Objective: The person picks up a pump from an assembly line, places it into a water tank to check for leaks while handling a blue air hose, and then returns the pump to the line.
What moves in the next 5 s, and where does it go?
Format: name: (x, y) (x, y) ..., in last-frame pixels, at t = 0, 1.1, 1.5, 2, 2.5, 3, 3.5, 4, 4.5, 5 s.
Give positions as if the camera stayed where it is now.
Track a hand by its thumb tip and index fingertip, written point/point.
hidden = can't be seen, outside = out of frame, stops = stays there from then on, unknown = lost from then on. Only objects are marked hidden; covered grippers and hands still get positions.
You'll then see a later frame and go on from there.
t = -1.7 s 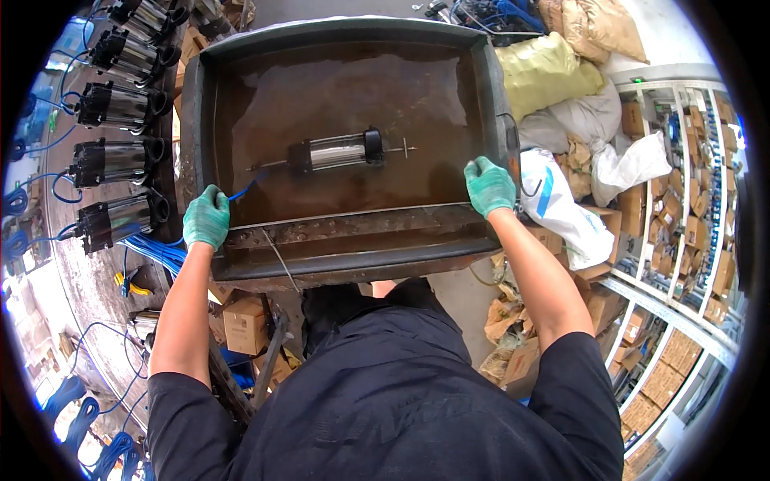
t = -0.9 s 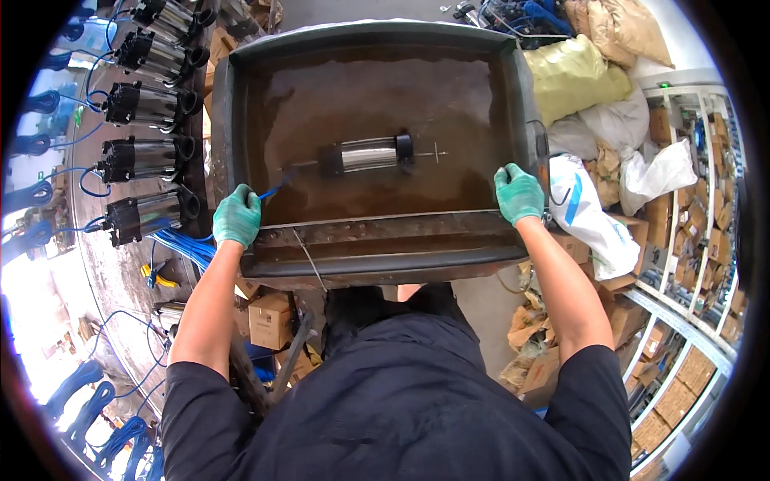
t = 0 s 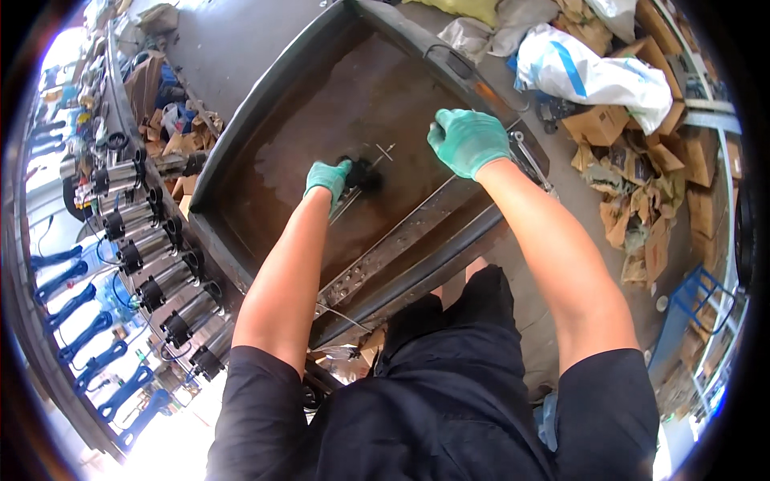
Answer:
steel and black submersible pump: (342, 192) (347, 209) (349, 207) (290, 241) (289, 365) (362, 321) (381, 291) (366, 294) stops
metal T-handle rod: (383, 155) (383, 183) (384, 183) (316, 230) (323, 382) (426, 268) (444, 243) (435, 289) stops
metal T-handle socket tube: hidden hidden hidden hidden hidden (317, 375) (330, 349) (322, 333) (326, 319) (329, 318)
left hand: (348, 163)/(340, 171) (351, 208)/(347, 202) (352, 207)/(349, 205) (275, 272)/(271, 293) (298, 371)/(300, 391) (402, 299)/(388, 308) (337, 339)/(318, 336) (317, 338)/(309, 327) (315, 315)/(320, 312) (311, 314)/(322, 308)
right hand: (438, 126)/(448, 126) (435, 127)/(446, 130) (435, 126)/(445, 129) (435, 126)/(446, 125) (388, 328)/(345, 297) (427, 244)/(426, 248) (444, 223)/(445, 212) (388, 278)/(381, 273) stops

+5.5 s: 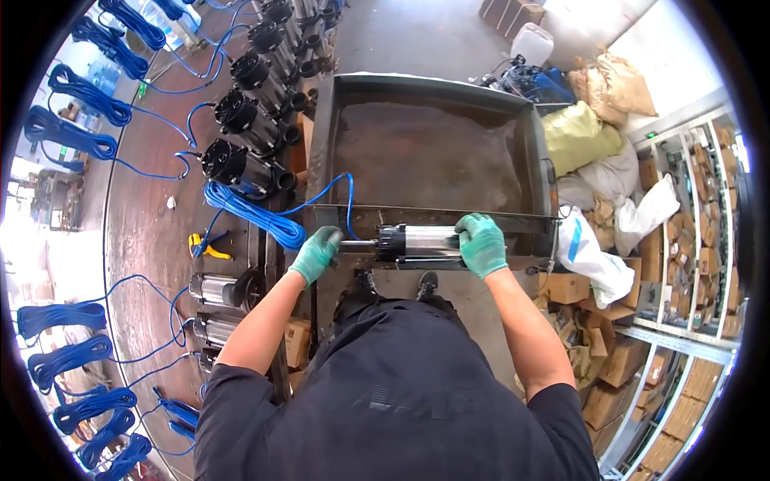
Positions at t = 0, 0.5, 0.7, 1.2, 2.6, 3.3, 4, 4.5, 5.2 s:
metal T-handle rod: hidden hidden hidden hidden (482, 245) (484, 245) (477, 243) (481, 244) (504, 234)
metal T-handle socket tube: (353, 244) (353, 244) (352, 244) (337, 238) (321, 218) stops
left hand: (341, 233)/(342, 235) (346, 245)/(345, 227) (344, 237)/(343, 228) (318, 230)/(326, 242) (377, 251)/(373, 233) stops
right hand: (466, 231)/(462, 230) (468, 232)/(464, 230) (466, 231)/(462, 229) (467, 232)/(463, 230) (481, 255)/(482, 248) (482, 235)/(475, 237) (483, 252)/(478, 237) (479, 234)/(471, 230) (504, 246)/(506, 241)

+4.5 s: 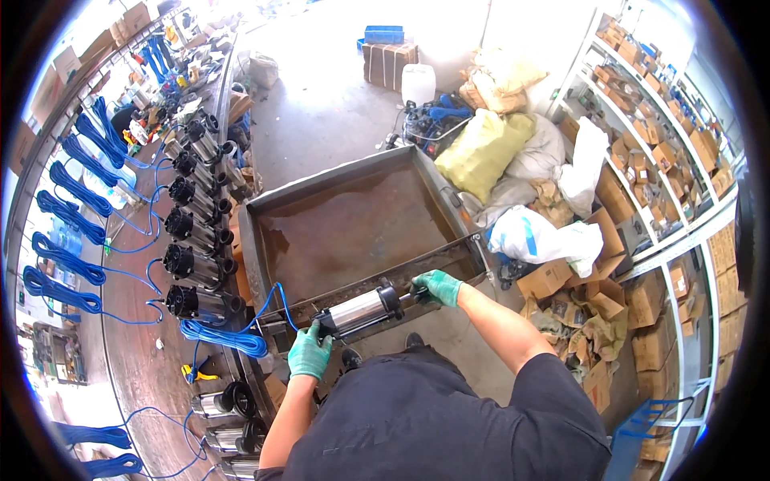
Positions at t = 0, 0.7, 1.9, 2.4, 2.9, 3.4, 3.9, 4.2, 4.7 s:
steel and black submersible pump: (357, 313) (358, 311) (358, 313) (392, 298) (423, 284) (425, 283) (407, 285) (375, 305) (249, 345)
coiled blue cable: (223, 337) (223, 337) (222, 338) (173, 371) (172, 372) (165, 392) (116, 384) (107, 369) (77, 392)
metal T-handle rod: (413, 293) (434, 275) (476, 285) hidden hidden hidden hidden hidden hidden
left hand: (330, 339)/(317, 321) (329, 337)/(316, 319) (239, 333)/(247, 336) (177, 391)/(182, 381) (189, 394)/(177, 353) (176, 417)/(150, 363) (118, 381)/(113, 353) (133, 352)/(122, 336) (90, 386)/(80, 375)
right hand: (413, 285)/(407, 285) (444, 283)/(445, 279) (390, 292)/(391, 283) (436, 275)/(430, 265) (441, 276)/(441, 264) (442, 276)/(444, 267) (448, 273)/(443, 266) (416, 279)/(408, 264) (284, 323)/(288, 320)

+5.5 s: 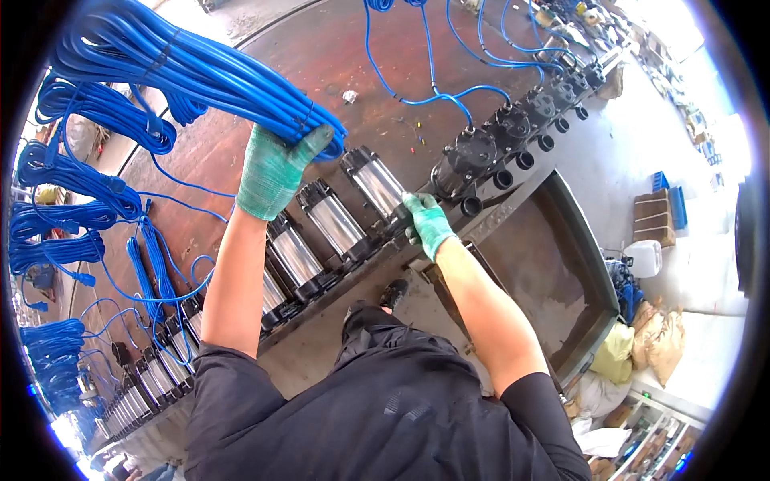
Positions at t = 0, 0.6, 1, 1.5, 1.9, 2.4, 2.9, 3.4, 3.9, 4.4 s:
coiled blue cable: (199, 72) outside outside (219, 6) stops
dark metal water tank cart: (535, 277) (535, 277) (535, 277) (535, 277) (530, 281) (530, 286) (545, 268) (562, 244) (572, 234) (568, 233)
left hand: (333, 132)/(315, 106) (308, 62)/(281, 46) (288, 56)/(263, 49) (332, 138)/(323, 127) (509, 250)/(494, 245) (505, 241)/(486, 239) (527, 223)/(508, 220) (553, 200)/(537, 198) (561, 194)/(547, 190) (557, 200)/(542, 198)
right hand: (405, 195)/(407, 200) (498, 258)/(491, 256) (513, 285)/(504, 282) (547, 340)/(546, 338) (553, 345)/(550, 348) (557, 339)/(550, 346) (580, 318)/(573, 324) (603, 292)/(595, 298) (606, 284)/(599, 292) (601, 290)/(595, 296)

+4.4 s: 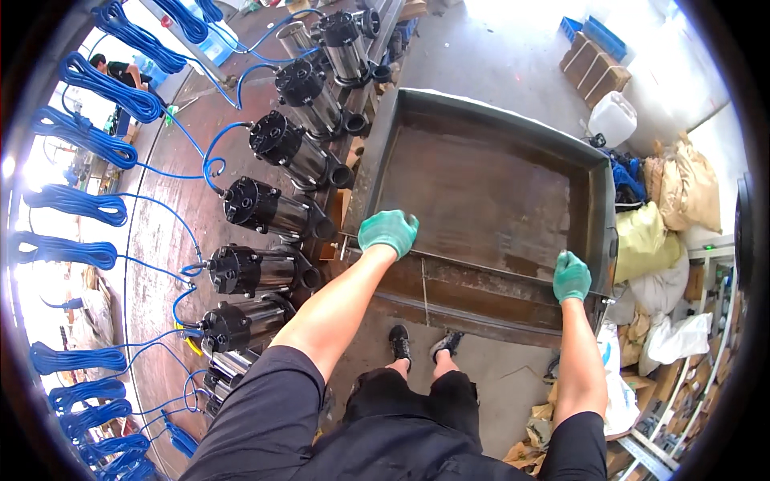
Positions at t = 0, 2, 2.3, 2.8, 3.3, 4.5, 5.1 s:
steel and black submersible pump: (244, 322) (454, 298) (470, 283) (475, 280) (484, 282) (463, 297) (435, 280)
coiled blue cable: (66, 250) (66, 250) (66, 250) (77, 229) (59, 332) (219, 296) (219, 296)
left hand: (413, 216)/(400, 224) (371, 279)/(395, 291) (340, 298)/(350, 294) (122, 219)/(112, 231) (89, 336)/(88, 328) (389, 288)/(384, 277) (417, 303)/(389, 278)
right hand: (563, 250)/(564, 257) (518, 293)/(506, 276) (528, 279)/(514, 266) (531, 277)/(519, 264) (536, 278)/(525, 266) (508, 301)/(522, 284) (570, 339)/(589, 336)

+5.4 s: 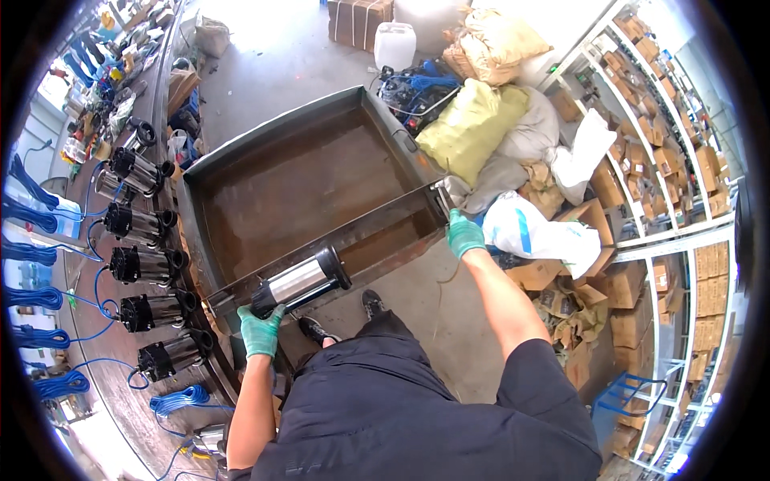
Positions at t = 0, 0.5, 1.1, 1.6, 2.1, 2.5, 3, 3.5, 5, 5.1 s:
metal T-handle rod: (451, 220) (376, 259) (363, 261) (362, 260) (365, 258) (364, 260) (367, 258) (369, 257) (362, 257) (362, 257)
right hand: (448, 225)/(453, 214) (388, 256)/(383, 253) (366, 251)/(371, 251) (368, 249)/(366, 260) (371, 235)/(361, 253) (364, 243)/(366, 248) (367, 247)/(370, 247) (366, 248)/(367, 250) (440, 229)/(459, 223) (431, 207)/(449, 205)

